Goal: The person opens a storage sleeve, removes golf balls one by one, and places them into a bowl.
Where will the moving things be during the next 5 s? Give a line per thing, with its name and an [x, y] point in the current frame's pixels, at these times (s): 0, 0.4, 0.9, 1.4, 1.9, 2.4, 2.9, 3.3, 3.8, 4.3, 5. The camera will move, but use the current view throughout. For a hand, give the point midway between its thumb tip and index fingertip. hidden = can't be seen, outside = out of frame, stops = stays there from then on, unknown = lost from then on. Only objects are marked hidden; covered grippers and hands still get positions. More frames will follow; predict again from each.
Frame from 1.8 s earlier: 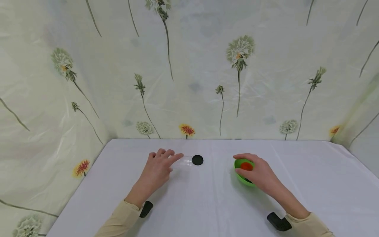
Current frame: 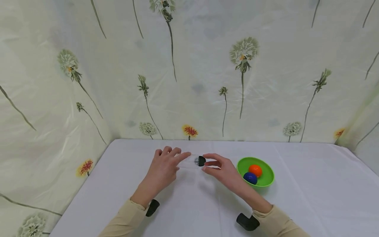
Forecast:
orange golf ball: hidden hidden hidden [202, 164] [206, 166] [213, 169] [225, 163] [236, 161] [245, 162] [245, 171] [245, 171]
right hand: [209, 160] [205, 160] [204, 162] [204, 162] [210, 162] [215, 167] [228, 162] [239, 159] [248, 159] [250, 160] [246, 159]

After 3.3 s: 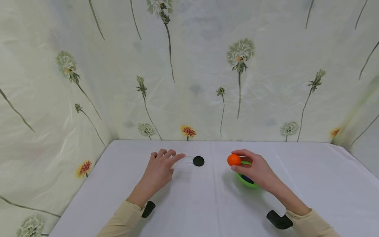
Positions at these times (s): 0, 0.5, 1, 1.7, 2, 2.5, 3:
clear plastic storage sleeve: [178, 161] [178, 160] [178, 160] [178, 159] [177, 156] [177, 149] [174, 145]
orange golf ball: [234, 161] [243, 161] [243, 171] stops
right hand: [237, 159] [246, 158] [248, 159] [244, 159] [241, 159] stops

